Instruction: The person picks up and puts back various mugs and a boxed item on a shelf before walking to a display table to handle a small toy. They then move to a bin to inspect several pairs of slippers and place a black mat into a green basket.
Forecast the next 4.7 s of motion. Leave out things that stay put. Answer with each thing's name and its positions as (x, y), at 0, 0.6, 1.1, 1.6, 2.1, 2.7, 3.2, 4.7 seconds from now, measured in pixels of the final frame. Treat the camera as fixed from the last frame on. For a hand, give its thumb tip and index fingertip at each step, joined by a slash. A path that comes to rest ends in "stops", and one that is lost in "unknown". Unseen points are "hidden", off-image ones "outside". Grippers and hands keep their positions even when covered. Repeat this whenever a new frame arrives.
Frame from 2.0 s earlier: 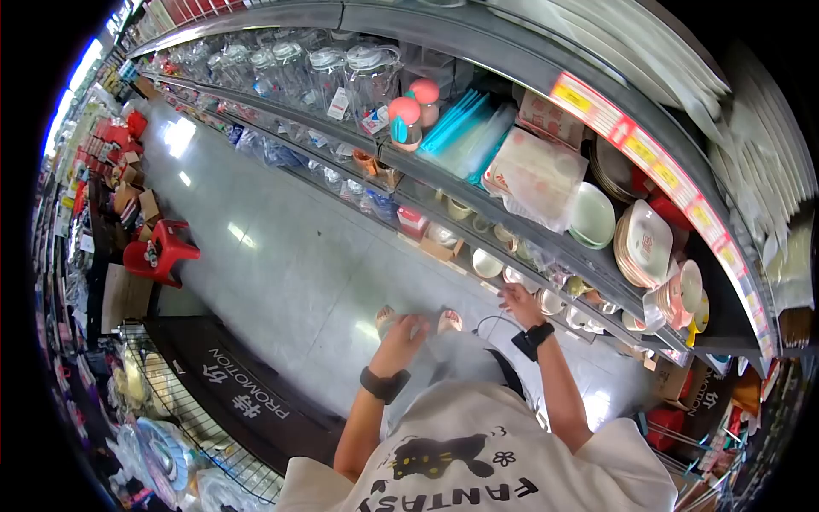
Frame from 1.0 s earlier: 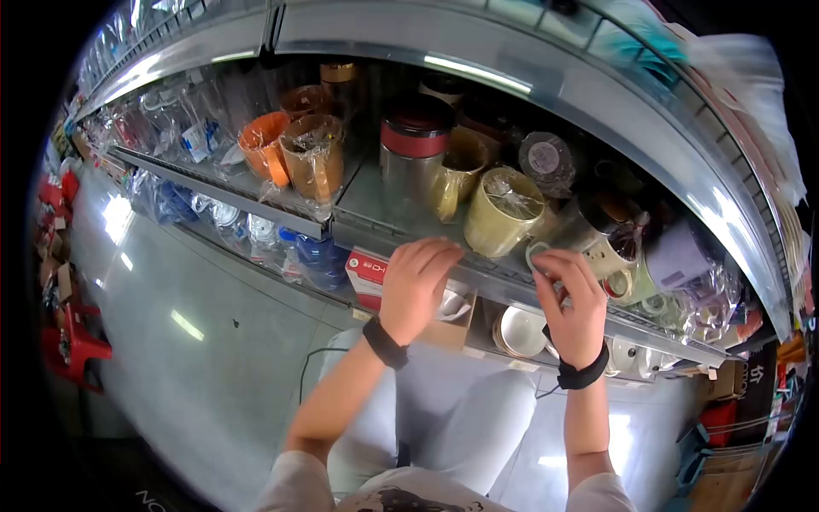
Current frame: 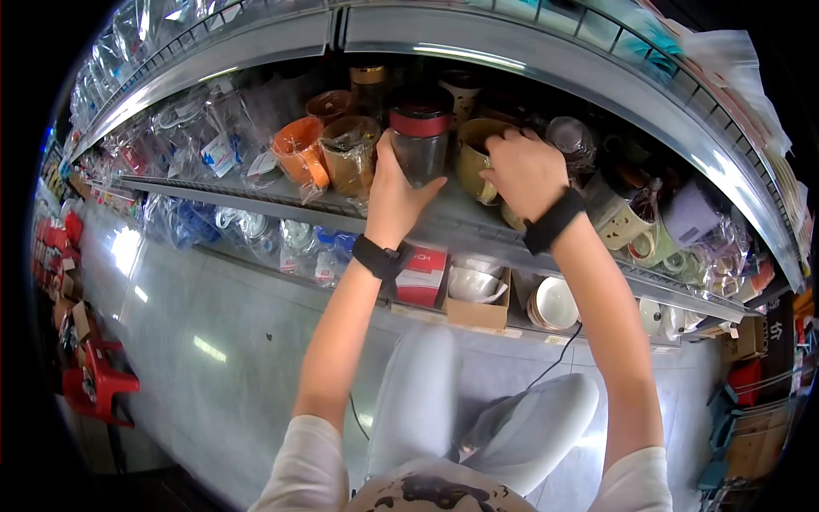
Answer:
mustard yellow mug: (479, 156) (467, 165) (461, 144) (469, 135) stops
pale yellow mug in plastic wrap: (514, 215) (514, 215) (514, 215) (514, 215) (523, 192) (550, 204) (550, 204) (506, 188)
dark green mug in plastic wrap: (571, 142) (571, 142) (571, 142) (571, 142) (571, 142) (571, 142) (571, 142) (559, 170)
left hand: (439, 181)/(394, 126) (439, 184)/(393, 128) (441, 183)/(396, 132) (442, 182)/(396, 135) (447, 187)/(402, 141) (445, 189)/(398, 145) (444, 190)/(400, 146) (501, 203)/(511, 175)
right hand: (495, 171)/(500, 159) (494, 145)/(483, 144) (472, 124)/(465, 121) (565, 173)/(558, 151) (548, 196)/(551, 187) (490, 289)/(485, 282) (548, 246)/(549, 227) (555, 140)/(574, 118)

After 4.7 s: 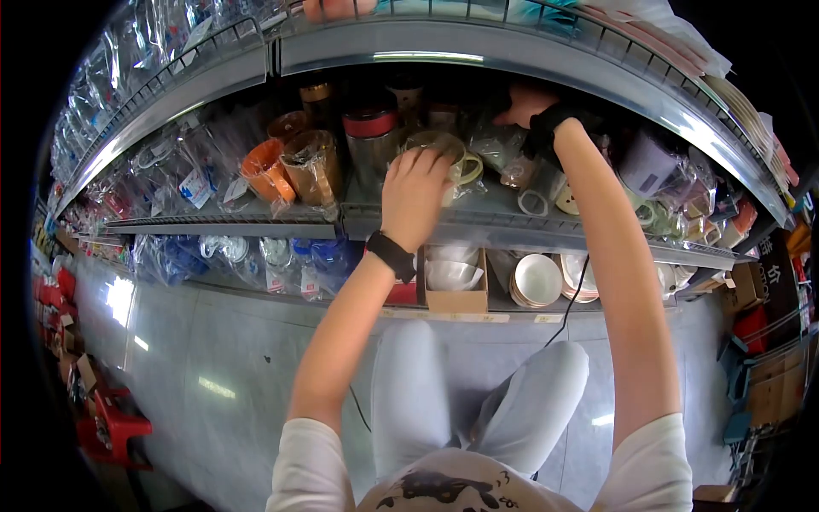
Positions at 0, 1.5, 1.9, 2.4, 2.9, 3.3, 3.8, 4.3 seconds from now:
dark green mug in plastic wrap: (499, 143) (535, 280) (573, 300) (581, 308) (558, 306) (583, 293) (590, 181) (493, 123)
pack of bamboo sticks with white label: (517, 172) (517, 172) (514, 131) (514, 134) (517, 121) (472, 230) (456, 327) (470, 335)
left hand: (447, 184)/(451, 155) (503, 269)/(514, 223) (522, 163)/(506, 146) (509, 162)/(513, 150) (486, 143)/(485, 146) (393, 305)/(383, 315) (384, 354)/(378, 356) (398, 364)/(394, 364)
right hand: (494, 118)/(511, 94) (569, 294)/(582, 264) (606, 316)/(614, 292) (609, 325)/(620, 304) (587, 322)/(597, 302) (607, 300)/(623, 288) (640, 228)/(649, 196) (510, 145)/(516, 119)

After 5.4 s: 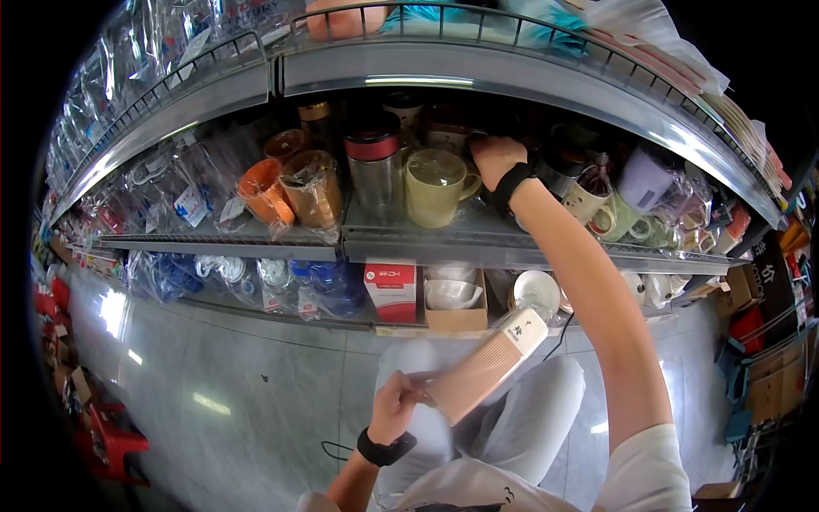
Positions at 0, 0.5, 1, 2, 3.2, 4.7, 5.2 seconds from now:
dark green mug in plastic wrap: (479, 148) (489, 144) (497, 154) stops
pack of bamboo sticks with white label: (488, 365) (486, 367) (481, 367) (518, 356) hidden hidden hidden
left hand: (418, 390)/(411, 392) (416, 391)/(411, 391) (415, 388)/(411, 389) (450, 376)/(442, 377) unknown
right hand: (481, 153)/(478, 147) (492, 158)/(491, 154) (553, 160)/(563, 124) (597, 227)/(620, 168) unknown

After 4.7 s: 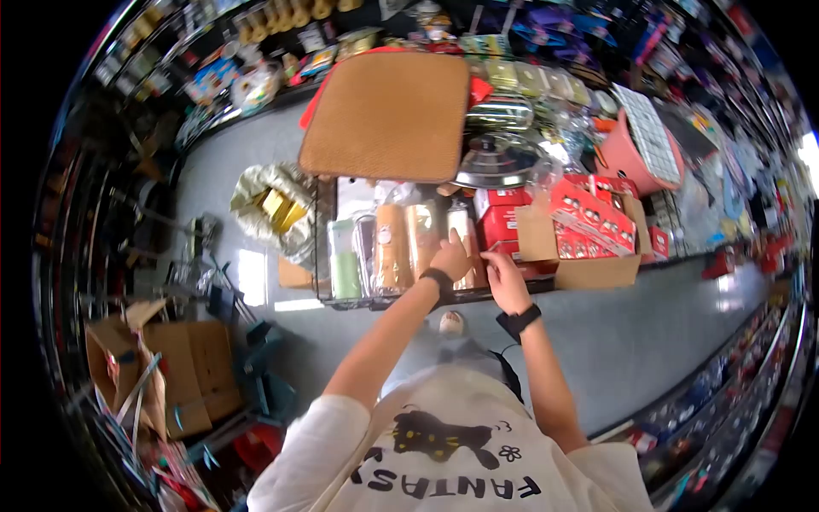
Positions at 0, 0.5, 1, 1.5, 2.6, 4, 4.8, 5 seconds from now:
clear tumbler with gold and black lid: hidden hidden hidden hidden hidden (640, 478) (665, 470) (663, 469)
left hand: (474, 261)/(455, 235) (477, 255)/(452, 217) (468, 248)/(469, 231) (555, 180)/(547, 168) (713, 443)/(712, 444) (647, 473)/(649, 475) (669, 454)/(676, 454) (665, 458)/(674, 457)
right hand: (489, 269)/(486, 256) (527, 369)/(526, 359) (562, 393)/(564, 386) (613, 442)/(612, 436) (661, 450)/(658, 452) (640, 472)/(634, 483) (666, 464)/(663, 478) (665, 464)/(660, 479)

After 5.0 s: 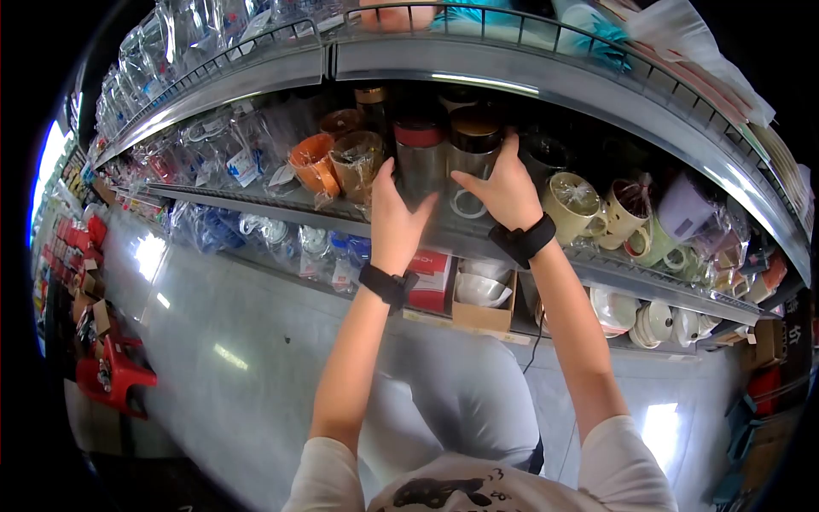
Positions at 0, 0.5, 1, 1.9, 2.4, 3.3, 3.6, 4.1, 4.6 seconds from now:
clear tumbler with red lid: (420, 154) (416, 151) (404, 152) stops
mustard yellow mug: hidden hidden hidden (491, 150) (504, 188) stops
clear tumbler with gold and black lid: (472, 160) (468, 167) (453, 164) stops
left hand: (429, 194)/(391, 160) (429, 189)/(393, 150) (423, 191)/(379, 148) (443, 249)/(434, 217) (460, 247)/(455, 218) (505, 237)/(515, 195) (506, 243)/(518, 200) (498, 262)/(505, 223) (463, 278)/(470, 246)
right hand: (457, 176)/(504, 130) (452, 181)/(493, 141) (440, 185)/(483, 139) (493, 146)/(481, 133) (544, 179)/(529, 155) unknown

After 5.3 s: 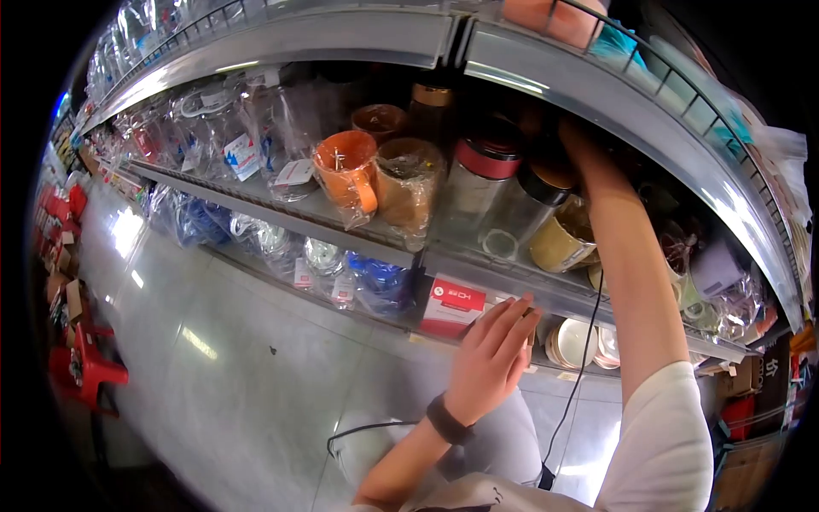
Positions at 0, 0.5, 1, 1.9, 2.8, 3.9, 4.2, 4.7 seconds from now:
pale yellow mug in plastic wrap: (599, 275) (599, 275) (599, 275) (634, 266) (630, 254) (630, 254) (626, 252) (638, 250)
left hand: (521, 341)/(537, 310) (529, 333)/(545, 306) (530, 335)/(547, 308) (527, 334)/(543, 310) (541, 335)/(557, 313) (538, 337)/(549, 314) stops

